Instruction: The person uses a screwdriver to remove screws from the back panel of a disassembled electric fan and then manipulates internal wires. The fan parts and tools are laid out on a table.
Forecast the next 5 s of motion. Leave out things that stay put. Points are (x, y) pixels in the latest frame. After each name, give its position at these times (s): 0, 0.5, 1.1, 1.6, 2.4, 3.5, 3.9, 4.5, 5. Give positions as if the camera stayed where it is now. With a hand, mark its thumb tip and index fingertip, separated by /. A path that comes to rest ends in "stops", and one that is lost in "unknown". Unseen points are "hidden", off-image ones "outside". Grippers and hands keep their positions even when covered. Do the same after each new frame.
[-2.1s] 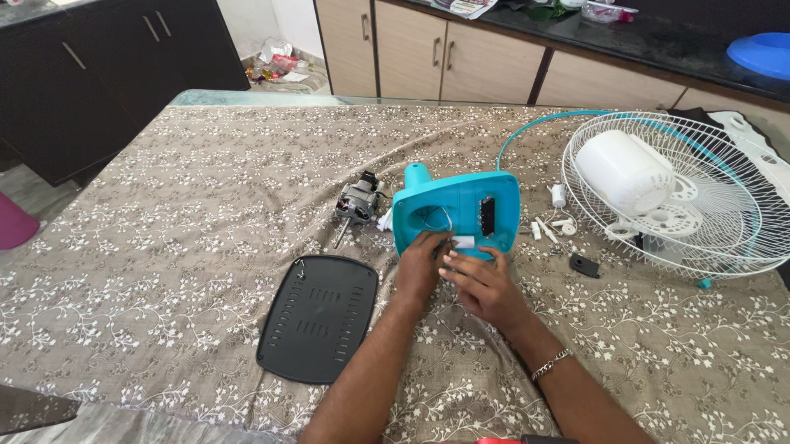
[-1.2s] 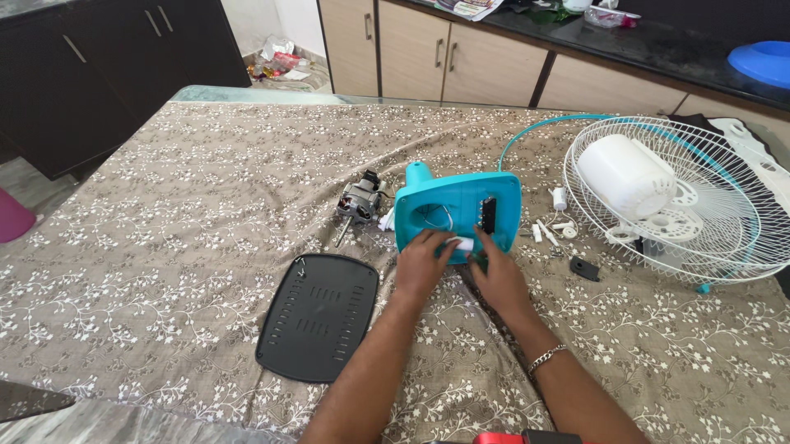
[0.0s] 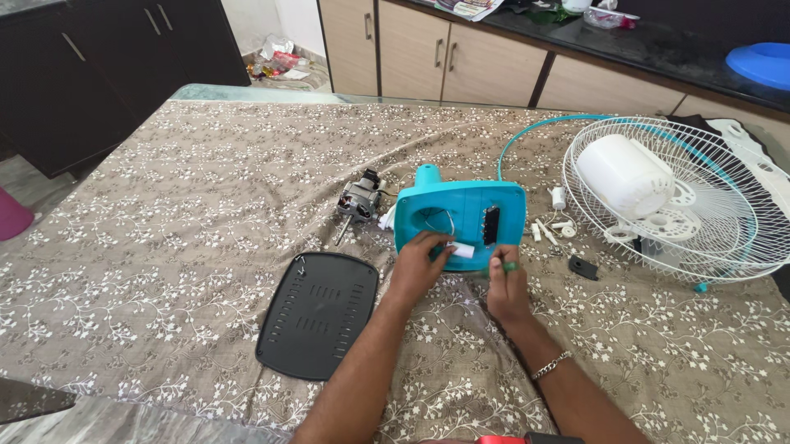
green-handled screwdriver: (507, 264) (459, 271) (463, 280) (459, 277) (457, 279) (458, 266) (476, 267) (474, 255) (473, 255)
left hand: (452, 249)/(450, 238) (449, 246)/(449, 235) (451, 247)/(449, 234) (449, 248)/(450, 235) (450, 249)/(450, 236) (450, 247)/(450, 235) (444, 247)/(454, 234) (455, 246)/(450, 238) (370, 291)/(369, 282)
right hand: (495, 256)/(491, 257) (465, 268)/(461, 250) (464, 268)/(451, 270) (465, 265)/(449, 267) (463, 268)/(448, 268) (453, 271)/(449, 273) (462, 268)/(469, 249) (460, 258)/(470, 246) (454, 262)/(467, 252)

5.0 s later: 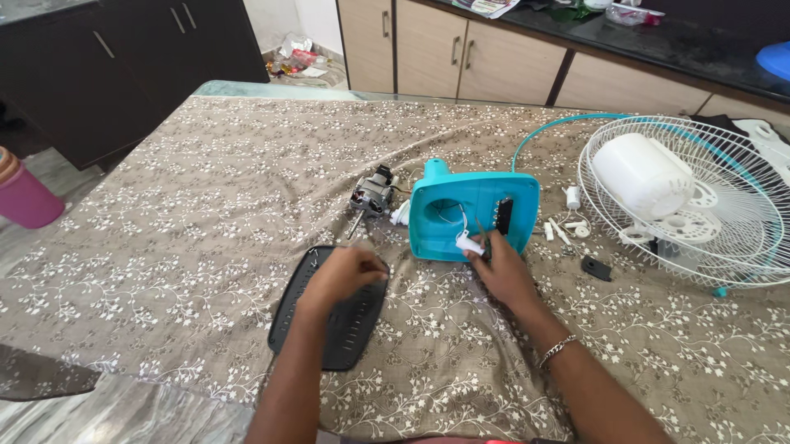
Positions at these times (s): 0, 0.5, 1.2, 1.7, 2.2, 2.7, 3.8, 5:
green-handled screwdriver: (485, 245) (481, 248) (490, 256) (493, 256) (531, 232) (499, 247) (504, 235) (511, 230)
white wired capacitor: (470, 245) (469, 249) (468, 251) (456, 253) (449, 259) (443, 264) hidden hidden
left hand: (382, 278)/(381, 269) (374, 273)/(375, 265) (433, 265)/(426, 243) (457, 244)/(440, 226) (475, 221)/(473, 209) (496, 174)/(518, 164) (499, 197)/(492, 184) (501, 202)/(503, 193)
right hand: (466, 252)/(479, 243) (464, 258)/(476, 244) (465, 263)/(477, 247) (473, 262)/(480, 251) (521, 232)/(514, 226) (504, 240)/(495, 236) (509, 217)/(496, 222) (509, 210)/(506, 212)

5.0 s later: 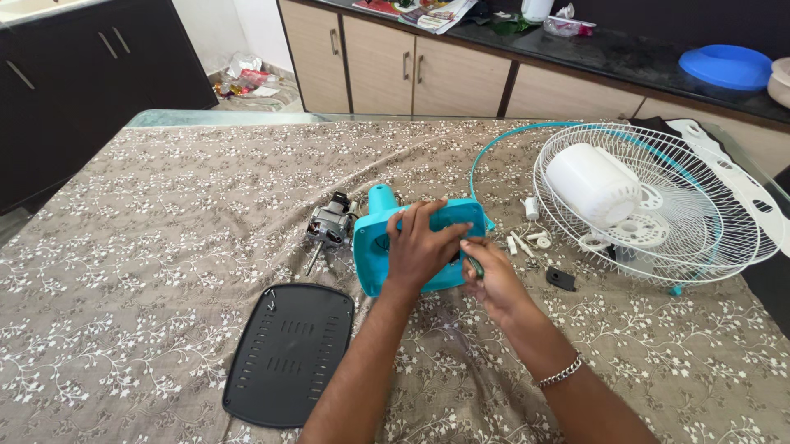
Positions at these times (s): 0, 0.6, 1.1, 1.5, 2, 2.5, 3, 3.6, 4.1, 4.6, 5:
green-handled screwdriver: (473, 263) (470, 258) (463, 251) (465, 246) (478, 245) (468, 242) (472, 249) (465, 243) (463, 240) (505, 237) (502, 243)
left hand: (459, 235)/(461, 227) (460, 237)/(458, 229) (466, 237)/(452, 222) (464, 234)/(445, 224) (459, 235)/(452, 221) (455, 233)/(451, 221) (456, 234)/(451, 221) (455, 235)/(455, 224) (453, 234)/(459, 222) (456, 237)/(455, 229) (446, 234)/(458, 230)
right hand: (468, 242)/(465, 244) (450, 274)/(461, 258) (460, 271)/(456, 263) (470, 266)/(463, 262) (478, 255)/(481, 245) (476, 263)/(468, 254) (463, 269)/(464, 264) (466, 263)/(463, 256) (463, 272)/(458, 258) (498, 244)/(498, 233) (490, 240)/(490, 230)

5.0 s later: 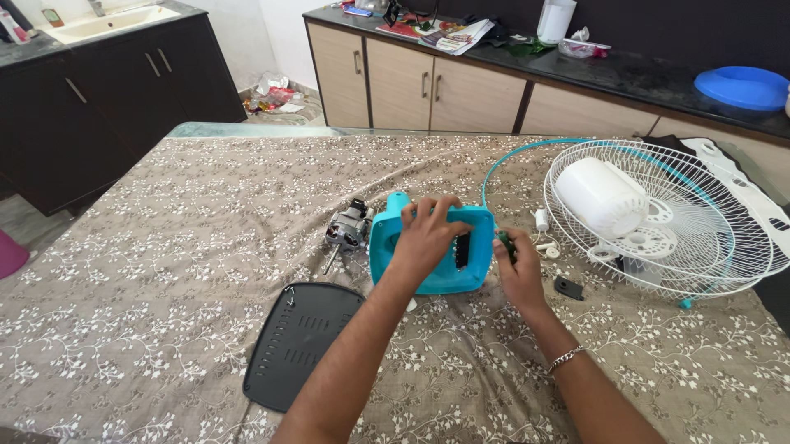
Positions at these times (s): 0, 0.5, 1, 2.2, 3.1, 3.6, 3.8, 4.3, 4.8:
green-handled screwdriver: (507, 244) (493, 248) (484, 256) (439, 285) (497, 252) (478, 299) (481, 298) (467, 309) (467, 306)
small metal screw: hidden hidden hidden (354, 314) (345, 327) stops
left hand: (454, 234)/(465, 231) (453, 236)/(462, 237) (458, 242)/(465, 233) (351, 317)/(349, 308) (436, 278)/(421, 259) (451, 272)/(447, 253) (450, 273)/(448, 257) (449, 274)/(452, 260) (454, 278)/(452, 259)
right hand: (495, 241)/(496, 232) (481, 247)/(484, 239) (471, 257)/(476, 249) (424, 292)/(429, 284) (509, 256)/(508, 261) (486, 292)/(467, 291) (485, 286)/(470, 292) (472, 297)/(456, 300) (472, 297)/(458, 300)

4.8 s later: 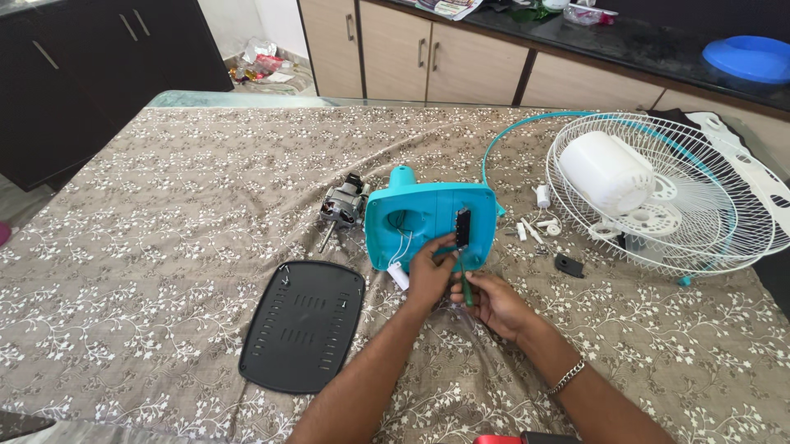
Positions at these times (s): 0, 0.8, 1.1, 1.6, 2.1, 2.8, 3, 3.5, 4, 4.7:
green-handled screwdriver: (467, 284) (469, 283) (471, 283) (474, 283) (472, 284) (479, 288) (479, 287) (478, 276) (473, 273) (481, 272)
left hand: (454, 255)/(452, 236) (453, 259)/(451, 234) (455, 258)/(453, 235) (457, 256)/(452, 235) (457, 256)/(453, 235) (456, 260)/(457, 237) (455, 263)/(457, 234) (456, 197)/(444, 179) (475, 179)/(452, 181) (473, 180)/(447, 185)
right hand: (472, 274)/(458, 278) (475, 271)/(459, 274) (475, 271)/(461, 274) (477, 271)/(462, 275) (474, 271)/(459, 275) (467, 272)/(470, 273) (466, 268)/(469, 271) (475, 257)/(460, 264) (473, 258)/(458, 256) (476, 257)/(462, 254)

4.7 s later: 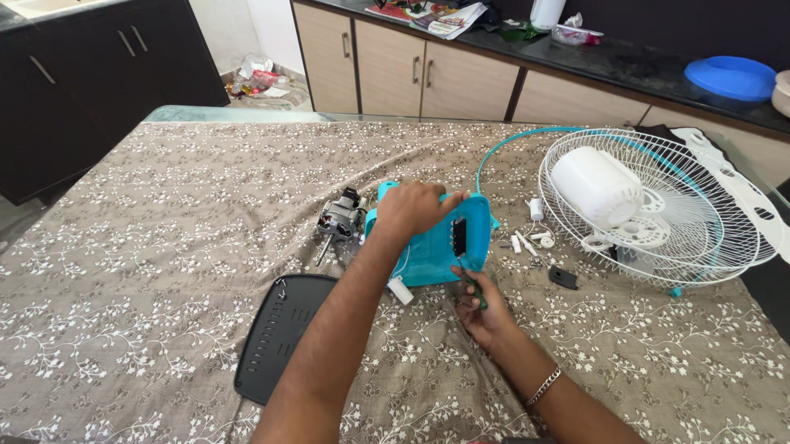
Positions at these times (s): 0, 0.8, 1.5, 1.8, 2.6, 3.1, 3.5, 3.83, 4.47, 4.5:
green-handled screwdriver: (475, 287) (472, 290) (465, 270) (476, 283) (467, 268) (472, 265) (469, 264) (467, 265) hidden hidden
right hand: (470, 272)/(455, 270) (465, 273)/(454, 277) (463, 270)/(466, 291) (467, 266)/(460, 285) (465, 268)/(472, 275) (462, 264)/(472, 259) (456, 258)/(462, 265) (454, 263)/(464, 263) stops

